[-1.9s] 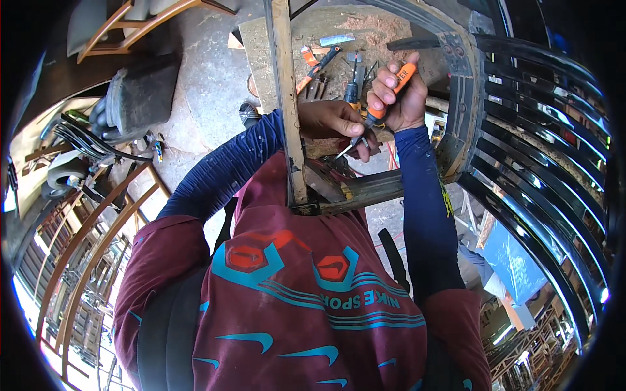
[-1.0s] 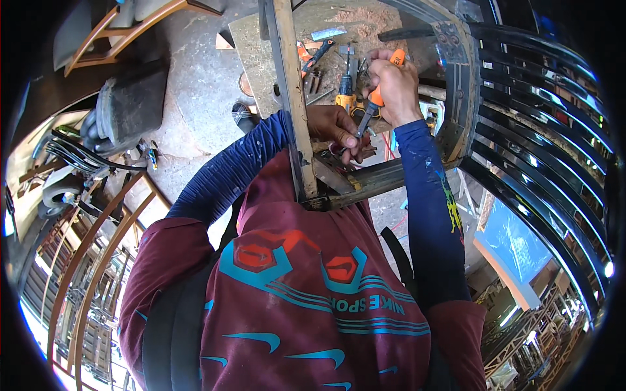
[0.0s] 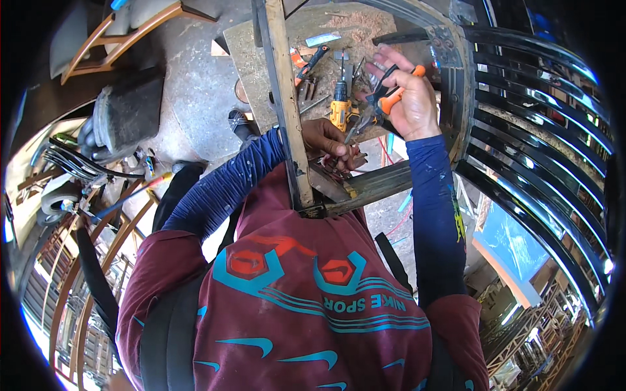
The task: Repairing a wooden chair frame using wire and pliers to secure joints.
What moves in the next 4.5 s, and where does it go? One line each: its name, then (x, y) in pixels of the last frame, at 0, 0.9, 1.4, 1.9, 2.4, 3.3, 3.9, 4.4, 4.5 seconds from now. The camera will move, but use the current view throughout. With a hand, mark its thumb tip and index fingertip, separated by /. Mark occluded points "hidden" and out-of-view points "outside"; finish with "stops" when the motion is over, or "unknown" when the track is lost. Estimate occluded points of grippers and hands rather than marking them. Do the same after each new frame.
orange and black pliers: (379, 102) (372, 108) (365, 102) (366, 95) (376, 94) (367, 94) (376, 93) (360, 102) (360, 99)
left hand: (342, 153)/(339, 162) (367, 99)/(376, 129) (374, 122)/(372, 133) (364, 103)/(367, 125) (373, 103)/(380, 128) (344, 89)/(375, 115) (363, 110)/(370, 129) (353, 114)/(371, 127) (342, 105)/(369, 115)
right hand: (391, 76)/(380, 48) (395, 92)/(386, 67) (380, 56)/(403, 61) (364, 65)/(371, 68) (382, 69)/(381, 47) (401, 60)/(382, 59) (398, 41)/(385, 44) (377, 68)/(376, 65) (375, 64)/(374, 60)

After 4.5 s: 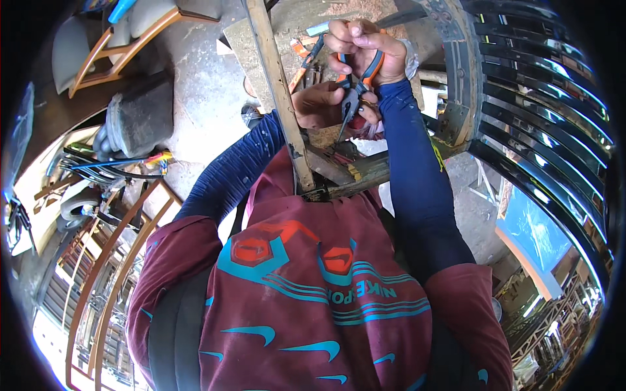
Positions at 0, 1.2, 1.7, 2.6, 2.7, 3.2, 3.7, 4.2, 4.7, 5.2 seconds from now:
orange and black pliers: (357, 80) (361, 90) (369, 81) (384, 87) (375, 99) (381, 106) (351, 58) (347, 75) (350, 83) (350, 83)
metal hex key: (341, 133) (343, 129) (344, 131) (340, 129) (340, 130) (338, 123) (348, 117) (326, 97) (307, 81) (340, 91)
left hand: (340, 89)/(372, 97) (341, 94)/(374, 105) (351, 80)/(381, 91) (365, 97)/(382, 106) (364, 93)/(381, 108) (357, 92)/(368, 103) (341, 112)/(365, 129) (316, 89)/(321, 103) (322, 85)/(323, 87) (274, 153)/(286, 150)
right hand: (367, 43)/(364, 39) (378, 52)/(364, 22) (384, 36)/(366, 14) (387, 59)/(403, 72) (399, 67)/(417, 83) (403, 69)/(399, 71) (351, 15)/(339, 13) (322, 52)/(333, 46) (297, 68)/(304, 73) (342, 66)/(339, 72)

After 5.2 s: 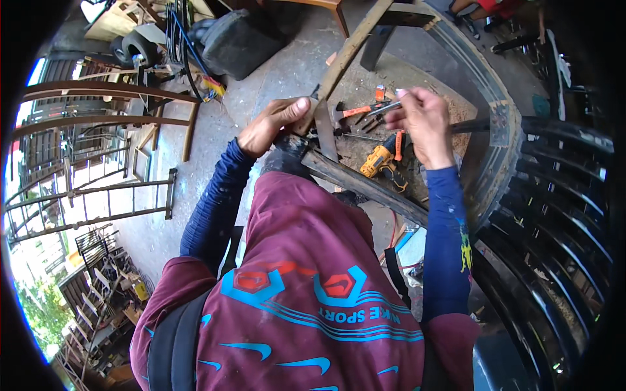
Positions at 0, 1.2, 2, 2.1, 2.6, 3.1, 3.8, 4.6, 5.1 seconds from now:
metal hex key: (386, 108) (365, 136) (371, 143) (373, 143) (368, 150) (370, 145) (373, 144) (368, 149) (368, 151)
left hand: (304, 95)/(310, 117) (310, 119)/(309, 135) (319, 127)/(316, 117) (320, 128)/(319, 119) (321, 132)/(322, 121) (336, 124)/(350, 132) (354, 153)/(360, 167) (353, 152)/(357, 170) (353, 152)/(354, 169)
right hand: (402, 88)/(396, 94) (378, 122)/(378, 139) (375, 143)/(382, 159) (376, 143)/(382, 164) (384, 152)/(376, 150) (385, 150)/(381, 165) (380, 136)/(386, 155) (378, 137)/(389, 154) (380, 141)/(388, 156)

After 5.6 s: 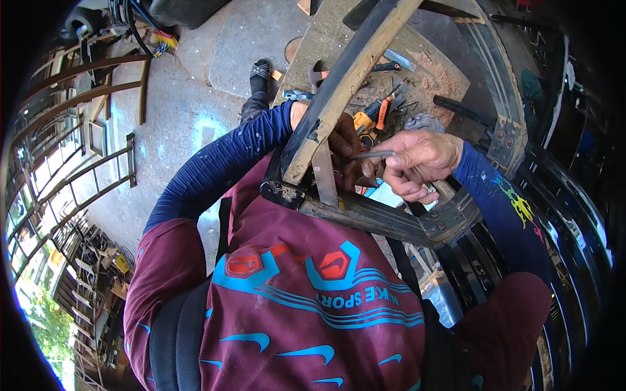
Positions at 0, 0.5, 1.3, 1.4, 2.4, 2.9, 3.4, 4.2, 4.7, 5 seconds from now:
metal hex key: (374, 154) (372, 154) (373, 150) (376, 149) (362, 156) (352, 153) (355, 158) (354, 158) (357, 161) (361, 155)
left hand: (347, 158)/(346, 173) (348, 160)/(350, 174) (348, 156)/(338, 174) (349, 157)/(339, 174) (351, 161)/(339, 174) (342, 153)/(320, 161) (342, 159)/(331, 178) (346, 165)/(331, 181) (345, 165)/(333, 181) (345, 165)/(327, 176)
right hand: (386, 158)/(373, 176) (387, 168)/(378, 181) (373, 133)/(383, 152) (374, 129)/(388, 155) (381, 138)/(376, 153) (367, 127)/(360, 148) (362, 157)/(365, 171) (363, 169)/(371, 182) (371, 163)/(375, 153) (372, 158)/(372, 179)

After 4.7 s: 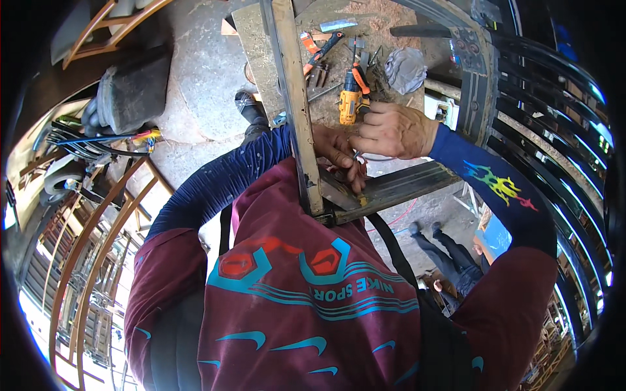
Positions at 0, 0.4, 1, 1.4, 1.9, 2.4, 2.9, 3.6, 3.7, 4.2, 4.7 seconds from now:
orange and black pliers: (358, 77) (358, 77) (358, 77) (358, 69) (405, 45) (449, 117) (477, 146) (442, 123) (423, 118) (415, 117) (404, 127)
metal hex key: (356, 156) (356, 150) (363, 145) (353, 141) (349, 139) hidden hidden (361, 140) (362, 143) (366, 139) (363, 144)
left hand: (350, 167)/(349, 182) (349, 166)/(344, 179) (353, 163)/(350, 178) (342, 160)/(337, 174) (339, 150)/(335, 164) (351, 154)/(345, 169) (345, 145)/(338, 159) (352, 155)/(348, 166) stops
right hand: (368, 150)/(366, 140) (365, 148)/(377, 160) (363, 80)/(373, 66) (351, 79)/(361, 73) (384, 35)/(387, 52) (463, 104)/(443, 100) (511, 126)/(496, 86) (458, 75)/(428, 69) (446, 66)/(428, 73) (441, 72)/(425, 88) (416, 80)/(418, 96)

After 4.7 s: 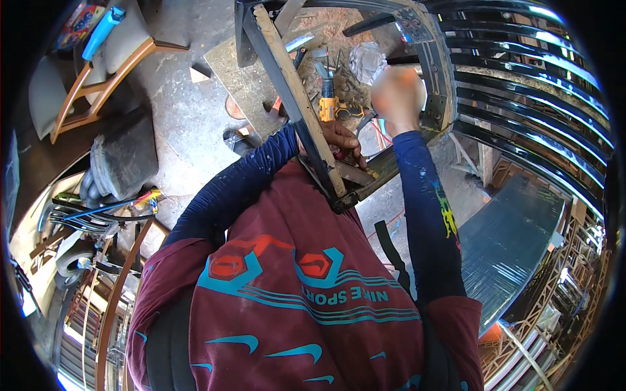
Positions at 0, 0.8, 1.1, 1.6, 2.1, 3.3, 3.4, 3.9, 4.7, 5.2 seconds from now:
orange and black pliers: (385, 103) (373, 104) (370, 103) (370, 97) (360, 101) (367, 100) (368, 98) (365, 94) (364, 94) (373, 94)
left hand: (354, 145)/(354, 155) (351, 142)/(353, 156) (351, 112)/(372, 129) (353, 102)/(374, 116) (361, 104)/(373, 116) (353, 98)/(378, 110) (350, 97)/(378, 109) (366, 105)/(379, 110) (376, 123)/(382, 115) (359, 102)/(380, 122)
right hand: (381, 66)/(387, 79) (394, 76)/(381, 61) (394, 80)/(377, 60) (390, 78)/(373, 56) (344, 70)/(391, 52) (368, 72)/(351, 44) (369, 72)/(350, 43) (370, 72)/(345, 43) (354, 49)/(349, 60) (398, 63)/(372, 56)

